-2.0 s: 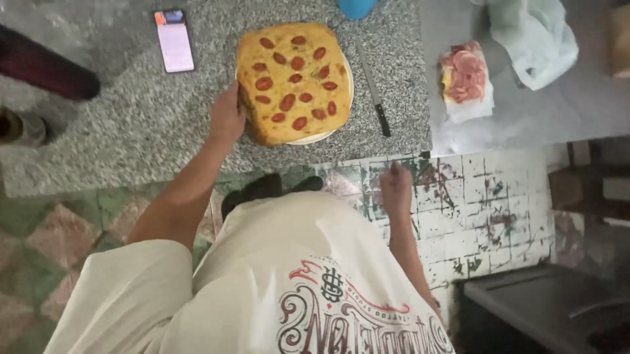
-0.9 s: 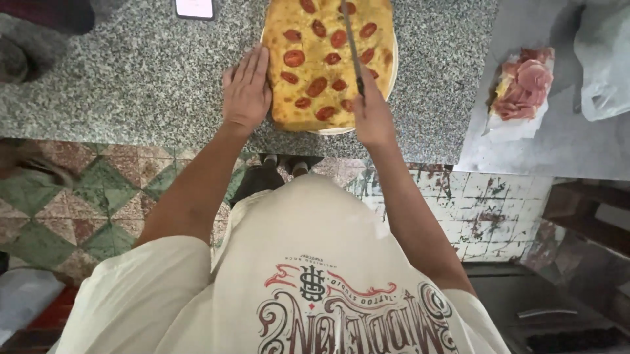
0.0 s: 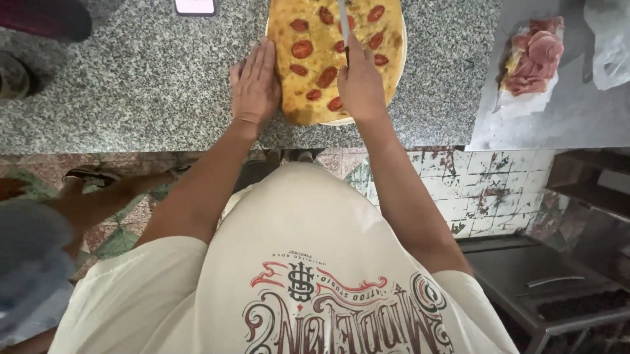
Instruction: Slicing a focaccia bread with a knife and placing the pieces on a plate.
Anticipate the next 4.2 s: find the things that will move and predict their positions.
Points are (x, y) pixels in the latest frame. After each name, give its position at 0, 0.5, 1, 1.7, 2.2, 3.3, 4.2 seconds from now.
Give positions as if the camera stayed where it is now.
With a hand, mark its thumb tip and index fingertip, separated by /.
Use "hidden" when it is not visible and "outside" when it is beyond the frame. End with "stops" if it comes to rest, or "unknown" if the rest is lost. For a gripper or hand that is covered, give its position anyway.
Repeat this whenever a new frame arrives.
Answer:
black-handled knife: (345, 25) (343, 17) (342, 21) (345, 20) (344, 21) (342, 8) (321, 12)
tomato-topped focaccia: (335, 51) (333, 53) (332, 54) (332, 55) (332, 56) (339, 48) (332, 38)
left hand: (273, 73)/(269, 43) (271, 75)/(269, 43) (273, 74)/(269, 43) (273, 74)/(269, 43) (272, 76)/(269, 42) (276, 78)/(272, 45) (281, 98)/(268, 52)
right hand: (345, 68)/(351, 30) (345, 61)/(348, 27) (345, 61)/(348, 28) (348, 57)/(349, 26) (346, 57)/(350, 26) (347, 62)/(349, 28) (330, 68)/(331, 37)

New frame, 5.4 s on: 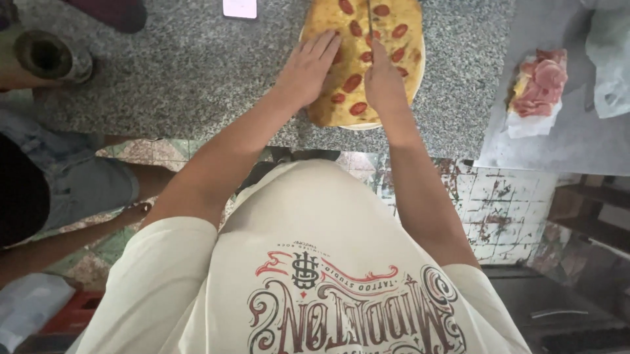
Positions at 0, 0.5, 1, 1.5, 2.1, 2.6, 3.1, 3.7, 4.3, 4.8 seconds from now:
black-handled knife: (370, 22) (377, 17) (383, 28) (381, 19) (378, 30) hidden hidden hidden (378, 54) (377, 69)
tomato-topped focaccia: (362, 55) (363, 53) (361, 56) (366, 57) (360, 63) (361, 65) (359, 67) (363, 70) stops
left hand: (315, 72)/(339, 37) (326, 52)/(349, 17) (328, 54)/(350, 20) (354, 72)/(353, 21) (319, 61)/(350, 22) (324, 68)/(348, 26) (325, 62)/(343, 30) (342, 65)/(351, 33) (335, 61)/(352, 30) (358, 73)/(353, 31)
right hand: (371, 68)/(374, 38) (379, 63)/(377, 37) (377, 75)/(380, 41) (388, 66)/(382, 36) (377, 63)/(382, 36) (383, 63)/(380, 26) (377, 61)/(371, 31) (380, 67)/(376, 40) (377, 92)/(378, 67) (381, 111)/(375, 88)

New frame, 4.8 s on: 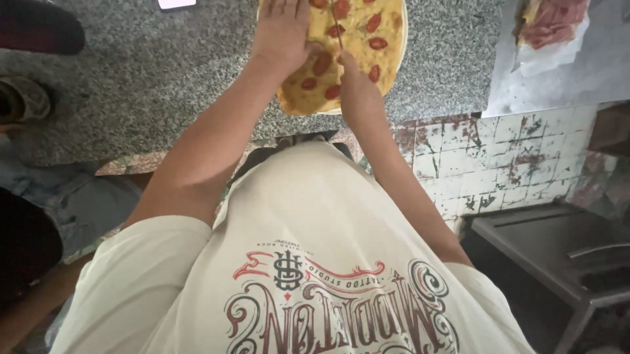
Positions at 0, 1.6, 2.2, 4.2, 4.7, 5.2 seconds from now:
black-handled knife: (339, 35) (338, 30) (339, 36) (343, 63) (344, 64) (338, 48)
right hand: (352, 85)/(343, 58) (352, 82)/(346, 58) (349, 82)/(347, 54) (352, 110)/(349, 73) (351, 113)/(350, 73) (347, 107)/(347, 74)

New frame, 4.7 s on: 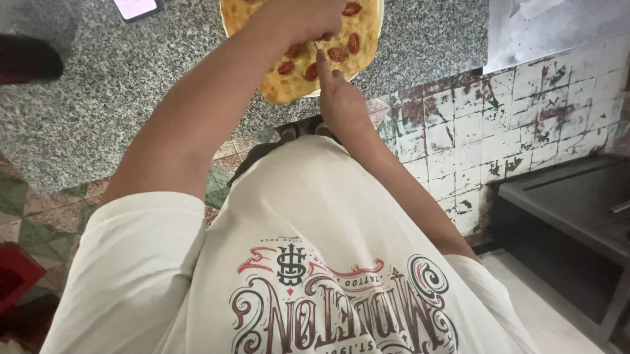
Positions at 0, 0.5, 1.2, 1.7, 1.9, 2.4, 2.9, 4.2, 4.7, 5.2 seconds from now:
black-handled knife: (316, 44) (307, 28) (309, 29) (307, 34) (302, 22) (310, 39) (311, 50) (310, 46) (314, 50) (309, 46)
left hand: (321, 31)/(335, 29) (285, 12)/(291, 10) (299, 29)/(285, 5) (300, 27)/(285, 9) (297, 26)/(284, 6) (301, 28)/(286, 1) (302, 33)/(288, 19) (301, 85)/(295, 25) (305, 83)/(295, 24) (308, 86)/(293, 24)
right hand: (333, 94)/(324, 52) (328, 89)/(322, 54) (336, 88)/(323, 51) (332, 89)/(321, 55) (322, 79)/(310, 41) (330, 90)/(321, 56) (334, 111)/(325, 78) (326, 90)/(318, 60) (326, 90)/(323, 65) (322, 93)/(317, 60)

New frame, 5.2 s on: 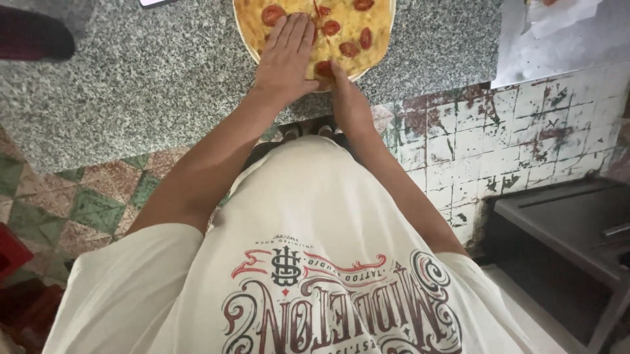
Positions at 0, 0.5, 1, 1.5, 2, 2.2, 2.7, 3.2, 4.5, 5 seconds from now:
black-handled knife: (327, 45) (328, 57) (331, 62) (341, 89) (344, 96) (339, 82) (331, 45) outside outside (317, 48)
tomato-topped focaccia: (315, 22) (315, 23) (315, 30) (318, 31) (317, 30) (317, 28) (314, 14) (303, 11) (306, 20) (307, 20)
left hand: (321, 85)/(312, 22) (329, 83)/(310, 17) (326, 80)/(312, 15) (325, 82)/(313, 16) (324, 85)/(312, 18) (326, 87)/(312, 18) (320, 76)/(312, 14) outside (297, 109)/(276, 60) (301, 104)/(262, 54)
right hand: (335, 93)/(334, 59) (342, 101)/(338, 74) (339, 109)/(341, 76) (350, 151)/(354, 116) (366, 121)/(360, 134) (351, 128)/(349, 100) (346, 98)/(344, 70) (330, 30)/outside (317, 37)/(315, 6) (327, 89)/(324, 62)

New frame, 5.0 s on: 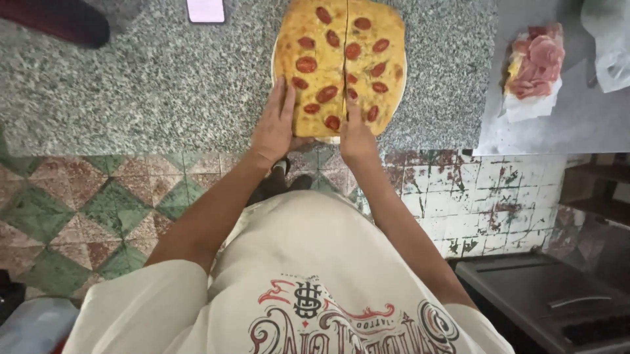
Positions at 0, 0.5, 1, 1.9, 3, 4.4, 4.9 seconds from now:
black-handled knife: (345, 90) (349, 128) (349, 116) (351, 127) (351, 16) (368, 21) (392, 25)
tomato-topped focaccia: (339, 67) (343, 77) (340, 76) (343, 69) (316, 42) (320, 49) (320, 51)
tomato-topped focaccia half: hidden hidden hidden hidden (389, 28) (405, 27) (424, 28)
left hand: (315, 137)/(294, 85) (321, 140)/(293, 86) (319, 125)/(293, 88) stops
right hand: (347, 126)/(348, 103) (354, 171)/(356, 141) (347, 145)/(354, 121) (362, 171)/(358, 138) (354, 78)/(359, 46) (371, 74)/(373, 48) (398, 82)/(402, 47)

